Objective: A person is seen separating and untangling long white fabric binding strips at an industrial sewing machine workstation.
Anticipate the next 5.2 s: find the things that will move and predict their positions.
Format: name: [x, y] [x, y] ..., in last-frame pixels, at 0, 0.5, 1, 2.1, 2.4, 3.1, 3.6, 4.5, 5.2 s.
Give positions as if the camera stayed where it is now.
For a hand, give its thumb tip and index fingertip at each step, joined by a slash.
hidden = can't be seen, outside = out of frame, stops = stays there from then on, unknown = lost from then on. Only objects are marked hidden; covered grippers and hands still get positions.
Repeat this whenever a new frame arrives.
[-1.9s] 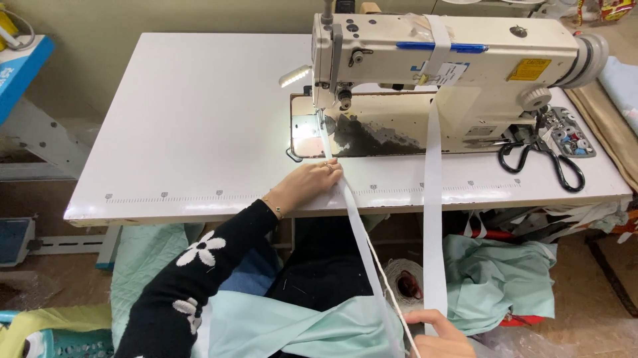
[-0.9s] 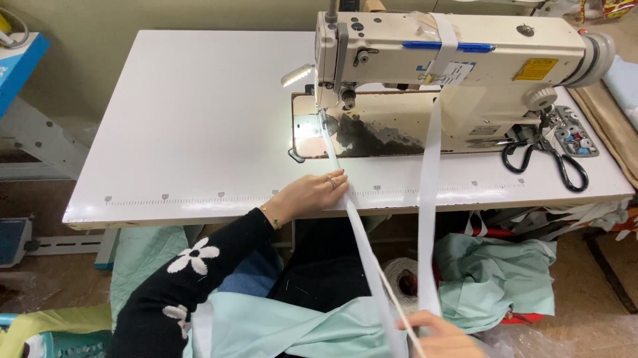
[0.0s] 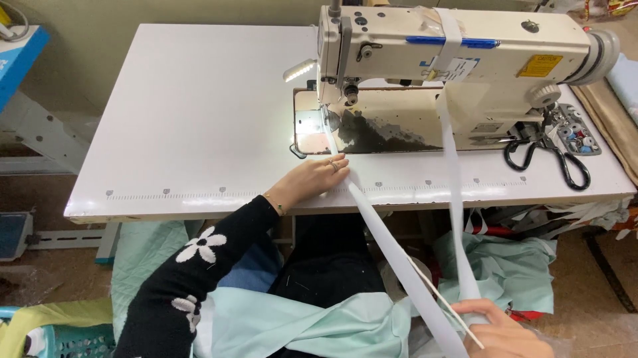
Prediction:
long white fabric binding strip: [399, 264] [382, 247] [378, 249] [371, 267] [362, 264] [422, 248] [360, 240] [363, 238] [363, 253]
thin white piping cord: [439, 295] [416, 286] [394, 254] [393, 306] [374, 303] [474, 285] [375, 280] [380, 276] [377, 296]
left hand: [330, 174]/[346, 169] [319, 144]/[343, 138] [334, 184]/[347, 182] [340, 188]/[358, 183] [341, 196]/[358, 192] [333, 165]/[349, 161] [329, 166]/[353, 159] [328, 158]/[350, 150] [335, 182]/[354, 175]
right hand: [454, 354]/outside [409, 331]/[442, 353] [391, 302]/[413, 316] outside [389, 354]/outside [463, 318]/[477, 337] [380, 323]/[400, 340] [362, 329]/[406, 332] unknown

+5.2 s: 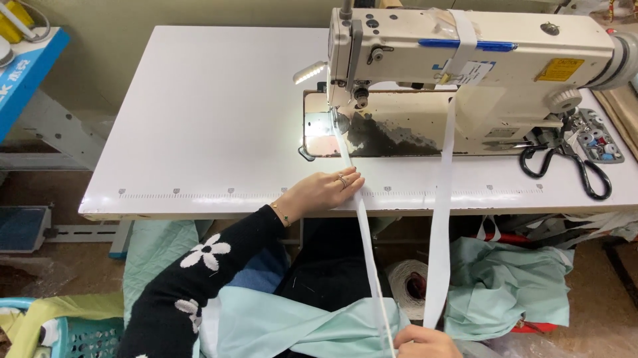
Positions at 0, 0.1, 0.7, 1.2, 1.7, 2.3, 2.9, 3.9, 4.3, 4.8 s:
long white fabric binding strip: [369, 259] [372, 254] [368, 257] [366, 254] [361, 261] [369, 253] [444, 172] [364, 264] [379, 268] [374, 257]
thin white piping cord: [382, 303] [390, 297] [382, 297] [384, 294] [373, 301] [388, 279] [456, 225] [375, 307] [398, 304] [391, 291]
left hand: [342, 186]/[362, 180] [341, 185]/[361, 180] [342, 181]/[358, 174] [334, 164]/[356, 157] [344, 190]/[357, 185] [335, 165]/[358, 160] [346, 172]/[355, 170] [348, 190]/[365, 185] [341, 179]/[360, 174] [341, 174]/[365, 166]

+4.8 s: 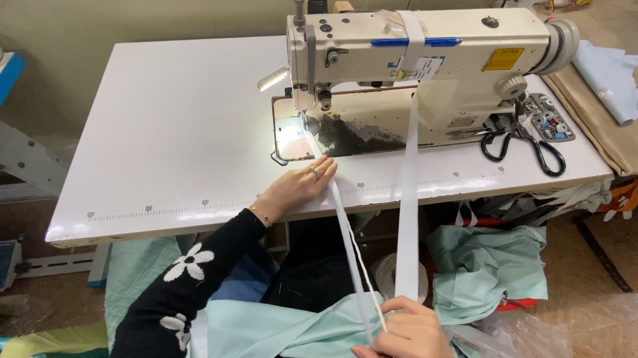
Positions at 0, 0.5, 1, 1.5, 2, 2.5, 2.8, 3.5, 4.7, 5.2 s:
long white fabric binding strip: [349, 251] [365, 250] [341, 258] [362, 258] [390, 231] [338, 261] [344, 260] [346, 256] stops
thin white piping cord: [368, 281] [397, 283] [359, 291] [373, 258] [412, 226] [351, 303] [364, 303] [368, 293] [362, 295] [367, 298]
left hand: [313, 175]/[335, 165] [305, 159]/[322, 153] [316, 195]/[332, 187] [319, 188]/[323, 188] [307, 154]/[319, 151] [323, 205]/[335, 199] [326, 199]/[331, 195] [317, 181]/[331, 172] [319, 186]/[337, 175] [316, 179]/[334, 172]
right hand: [354, 342]/[397, 351] [418, 327]/[434, 355] [368, 338]/outside [376, 306]/[399, 313] [408, 282]/[428, 292] [364, 335]/[370, 351] [381, 335]/outside [384, 338]/outside [375, 352]/outside unknown

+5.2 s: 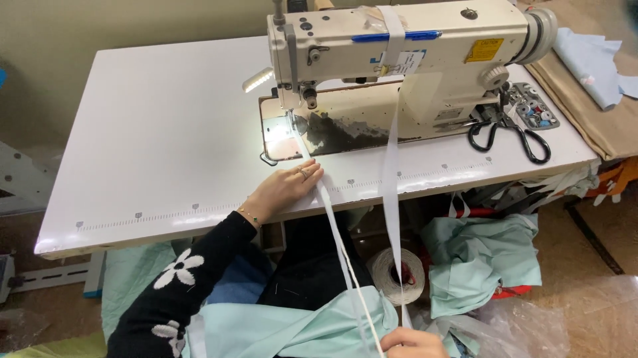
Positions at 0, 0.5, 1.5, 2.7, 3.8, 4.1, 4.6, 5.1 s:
long white fabric binding strip: [338, 249] [338, 251] [330, 251] [407, 154] [335, 261] [335, 257] [338, 246] [338, 250]
thin white piping cord: [360, 293] [360, 289] [346, 288] [447, 136] [351, 304] [352, 300] [360, 294] [358, 289]
left hand: [304, 178]/[322, 170] [300, 174]/[318, 165] [305, 180]/[321, 171] [294, 157]/[308, 152] [310, 190]/[323, 185] [307, 186]/[323, 178] [295, 164]/[321, 152] [304, 180]/[324, 169]

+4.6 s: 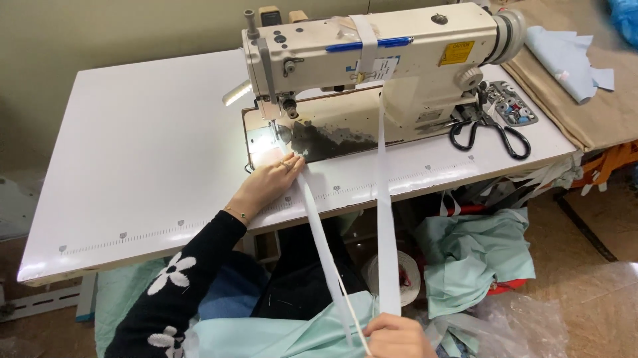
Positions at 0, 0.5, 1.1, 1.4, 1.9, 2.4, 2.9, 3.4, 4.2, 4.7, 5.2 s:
long white fabric binding strip: [324, 254] [325, 258] [342, 256] [319, 259] [360, 258] [320, 267] [325, 266] [328, 250] [338, 266] [327, 256] [324, 253]
thin white piping cord: [348, 301] [346, 296] [377, 285] [337, 296] [390, 269] [339, 295] [346, 297] [358, 282] [371, 289] [350, 299] [343, 283]
left hand: [279, 174]/[304, 161] [289, 189]/[307, 177] [284, 184]/[301, 172] [293, 195]/[306, 185] [277, 176]/[296, 167] [294, 204]/[308, 194] [299, 202]/[306, 193] [285, 174]/[301, 161] [295, 190]/[300, 191] [291, 190]/[307, 181] [291, 191]/[303, 182]
right hand: [374, 337]/outside [367, 336]/outside [407, 321]/[400, 335] [363, 335]/outside [409, 333]/[433, 352] [323, 356]/outside outside [371, 346]/[384, 357] outside [359, 337]/outside [331, 330]/[367, 334]

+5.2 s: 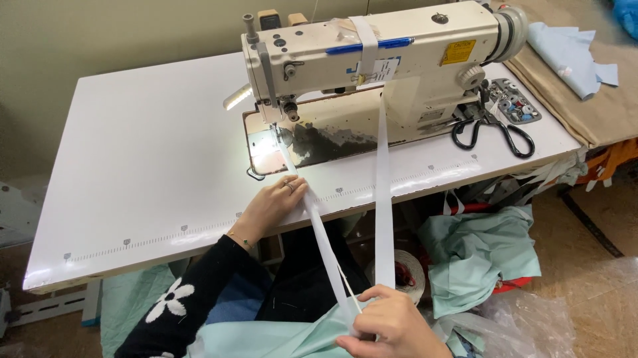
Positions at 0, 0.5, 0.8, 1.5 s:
long white fabric binding strip: [328, 257] [331, 274] [349, 222] [346, 192]
thin white piping cord: [348, 286] [337, 237] [369, 219] [387, 191]
left hand: [294, 194]/[306, 185] [295, 188]/[306, 182] [307, 178]/[318, 171] [320, 170]/[327, 161]
right hand: [336, 335]/[373, 338] [422, 198]/[424, 195] [450, 122]/[443, 116] [486, 78]/[506, 93]

